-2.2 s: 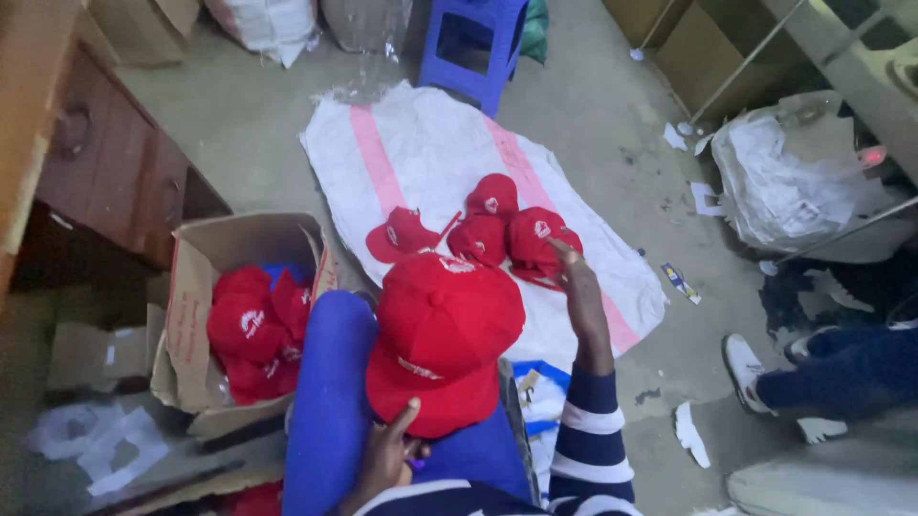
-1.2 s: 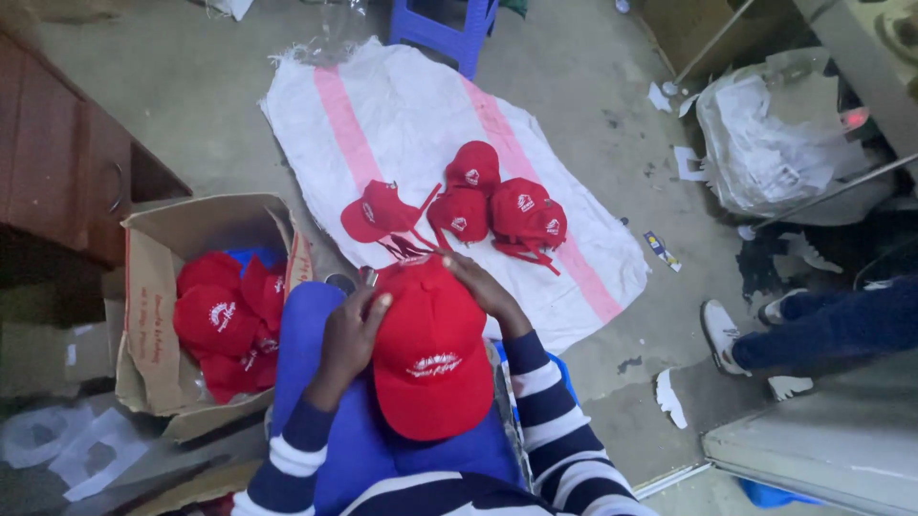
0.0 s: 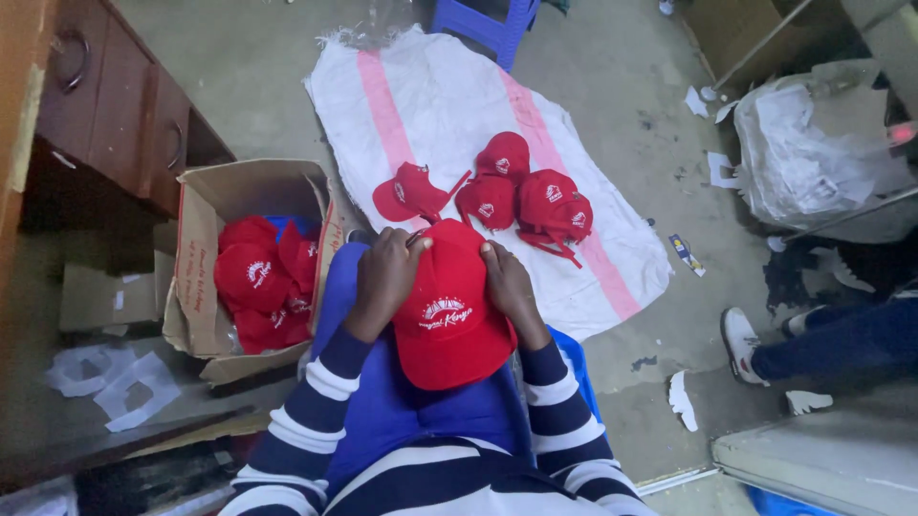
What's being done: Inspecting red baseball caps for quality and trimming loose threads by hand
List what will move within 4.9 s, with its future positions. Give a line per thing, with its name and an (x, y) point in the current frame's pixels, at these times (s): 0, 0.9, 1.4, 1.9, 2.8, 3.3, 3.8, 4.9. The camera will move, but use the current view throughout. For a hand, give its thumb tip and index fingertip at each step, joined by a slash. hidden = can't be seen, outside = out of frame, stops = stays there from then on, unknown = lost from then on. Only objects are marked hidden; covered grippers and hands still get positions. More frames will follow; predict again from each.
red baseball cap with white logos: (448, 301) (411, 278) (358, 276) (389, 320) (373, 320) stops
stack of red baseball caps: (453, 330) (420, 300) (420, 300) hidden hidden hidden hidden hidden
purple thread snips: hidden (345, 318) (363, 379) (380, 432) (373, 350) stops
left hand: (428, 241)/(409, 247) (348, 291)/(368, 281) (354, 304)/(288, 235) (373, 420)/(391, 400) (385, 359)/(366, 319) (389, 366)/(369, 335) stops
right hand: (485, 239)/(486, 239) (489, 265)/(445, 256) (358, 392)/(350, 337) (437, 301)/(411, 297) (405, 345)/(421, 353) (403, 347)/(398, 342) (403, 350)/(404, 350) (402, 347)/(409, 354)

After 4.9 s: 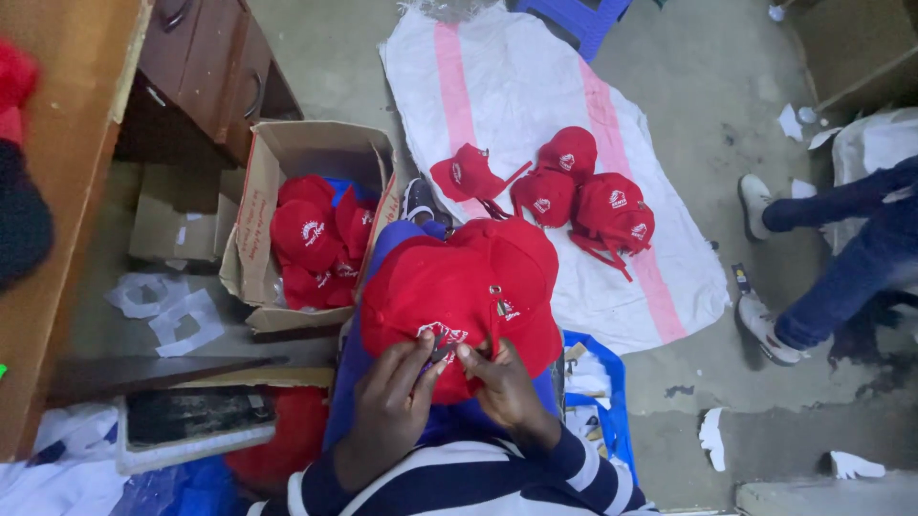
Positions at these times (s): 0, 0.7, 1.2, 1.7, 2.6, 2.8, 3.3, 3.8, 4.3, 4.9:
purple thread snips: (436, 355) (432, 349) (432, 336) (419, 339) (433, 340) (420, 338) (439, 349) (439, 346) (431, 359) (422, 378)
left hand: (441, 366)/(431, 337) (439, 361)/(432, 335) (427, 350)/(425, 327) (428, 360)/(446, 329) (430, 348)/(445, 331) (433, 347)/(447, 326) (433, 358)/(442, 333) (433, 360)/(444, 332) (433, 368)/(435, 343) (434, 384)/(418, 356)
right hand: (457, 350)/(463, 359) (460, 348)/(471, 358) (459, 347)/(471, 359) (473, 340)/(488, 362) (469, 342)/(470, 352) (470, 339)/(478, 350) (477, 330)/(475, 332) (480, 329)/(472, 327) (471, 334)/(477, 361) (463, 313)/(467, 343)

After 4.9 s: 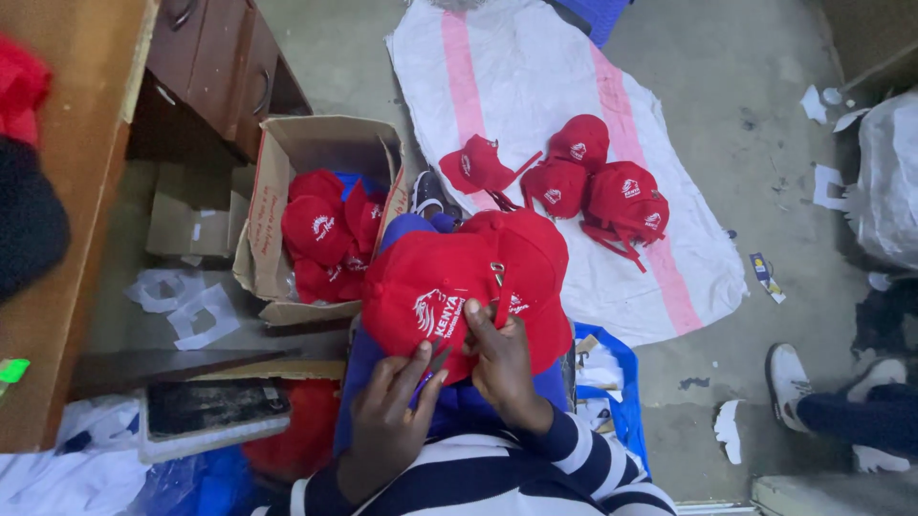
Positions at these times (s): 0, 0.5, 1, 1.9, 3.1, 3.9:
purple thread snips: (432, 368) (435, 361) (438, 357) (451, 342) (452, 335) hidden
left hand: (443, 374)/(427, 346) (446, 371)/(430, 342) (442, 370)/(435, 346) (441, 354)/(456, 329) (442, 345)/(460, 330) (435, 455)/(468, 455)
right hand: (471, 303)/(475, 333) (473, 302)/(475, 326) (476, 304)/(481, 328) (484, 316)/(499, 350) (482, 318)/(499, 349) (467, 314)/(460, 303)

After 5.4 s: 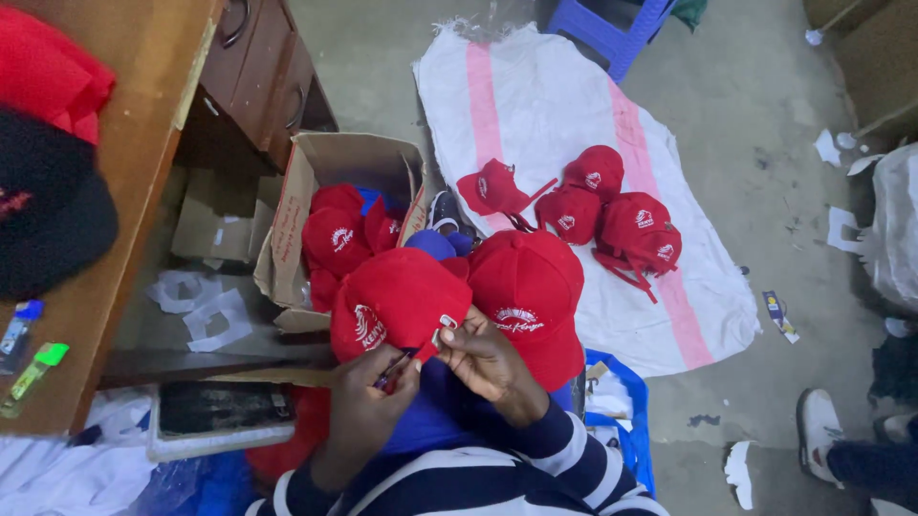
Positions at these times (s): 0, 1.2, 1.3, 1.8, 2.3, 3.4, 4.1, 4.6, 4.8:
red baseball cap with white logos: (400, 305) (403, 297) (403, 297) (403, 290) (393, 302) (385, 307) (403, 306) (419, 303) (421, 324)
purple thread snips: (392, 374) (392, 361) (396, 361) (411, 361) (400, 350) (383, 370) (393, 345) (385, 324) (332, 320)
left hand: (417, 366)/(404, 384) (430, 347)/(413, 363) (433, 350)/(404, 374) (424, 354)/(425, 356) (440, 348)/(440, 350) (401, 362)/(392, 370) (426, 341)/(412, 331) (408, 328)/(407, 319) (364, 313)/(362, 303)
right hand: (443, 337)/(439, 309) (434, 335)/(432, 319) (433, 338)/(431, 325) (435, 335)/(440, 322) (424, 355)/(430, 349) (414, 367)/(421, 354) (439, 333)/(431, 302) (427, 345)/(438, 306) (442, 336)/(449, 308)

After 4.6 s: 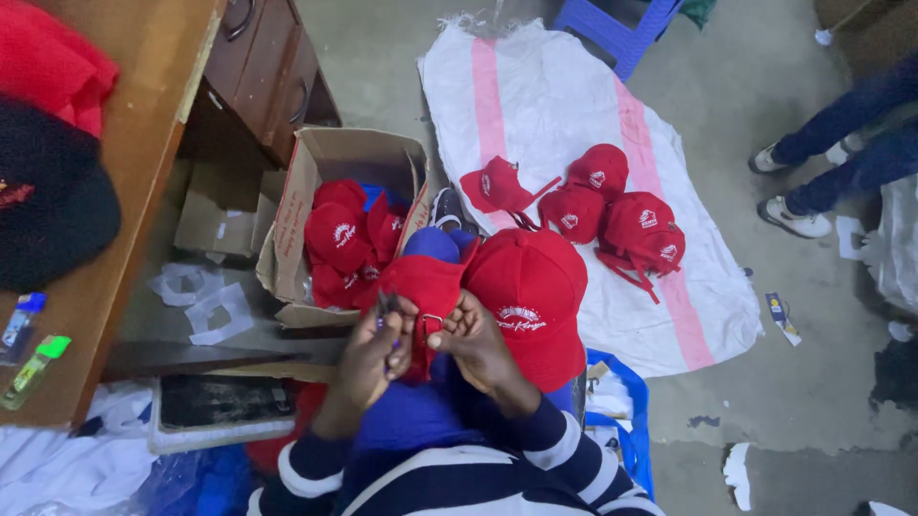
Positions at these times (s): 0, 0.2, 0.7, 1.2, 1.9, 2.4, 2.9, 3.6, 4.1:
red baseball cap with white logos: (419, 301) (418, 322) (423, 374) (428, 381) (396, 290) (391, 280) (348, 282) stops
red baseball cap with white logos: (528, 304) (528, 304) (528, 304) (528, 304) (528, 304) (528, 304) (520, 303) (516, 302) (495, 263)
purple thread snips: (384, 321) (332, 316) (387, 299) (411, 314) (303, 310) (295, 317) (404, 277) (416, 255) (427, 236)
left hand: (408, 325)/(406, 316) (364, 309)/(362, 299) (396, 275)/(413, 275) (416, 318)/(437, 313) (339, 304)/(329, 292) (330, 297)/(311, 309) (421, 270)/(420, 270) (517, 250)/(499, 236) (462, 232)/(447, 239)
right hand: (427, 343)/(439, 304) (441, 334)/(449, 306) (445, 363)/(433, 339) (453, 411)/(444, 400) (482, 320)/(478, 286) (450, 333)/(442, 303) (570, 318)/(591, 315) (550, 322)/(559, 315) (555, 299)/(552, 305)

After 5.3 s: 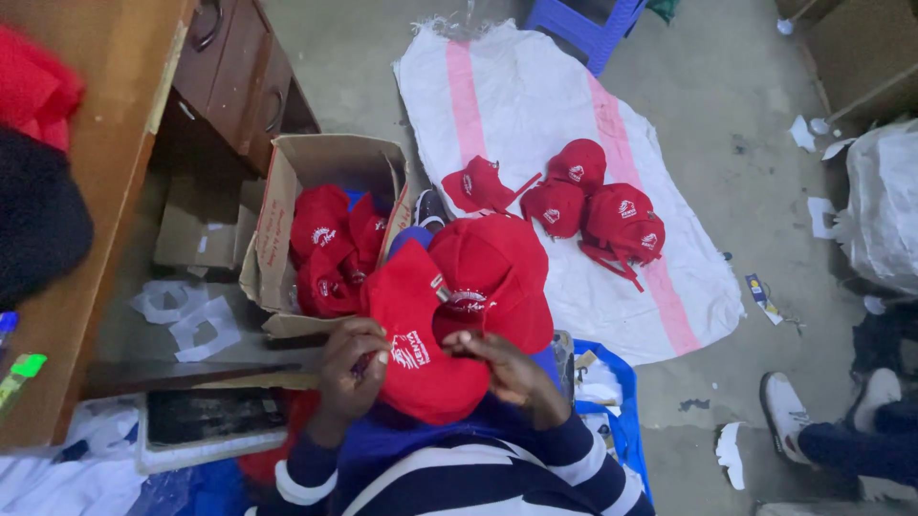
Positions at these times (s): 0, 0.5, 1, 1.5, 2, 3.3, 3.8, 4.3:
red baseball cap with white logos: (423, 341) (443, 331) (441, 329) stops
purple thread snips: (361, 365) (372, 339) (446, 359) (447, 356) (436, 351) (438, 356) (437, 350) (438, 360)
left hand: (386, 352)/(391, 348) (390, 356)/(372, 314) (437, 374)/(438, 339) (442, 371)/(439, 341) (432, 368)/(424, 338) (440, 373)/(431, 341) (437, 369)/(428, 342) (432, 373)/(433, 339)
right hand: (470, 331)/(450, 334) (452, 356)/(454, 363) (451, 362)/(447, 342) (447, 365)/(441, 361) (452, 363)/(446, 331) (450, 360)/(445, 331) (450, 358)/(445, 334) (480, 340)/(460, 329)

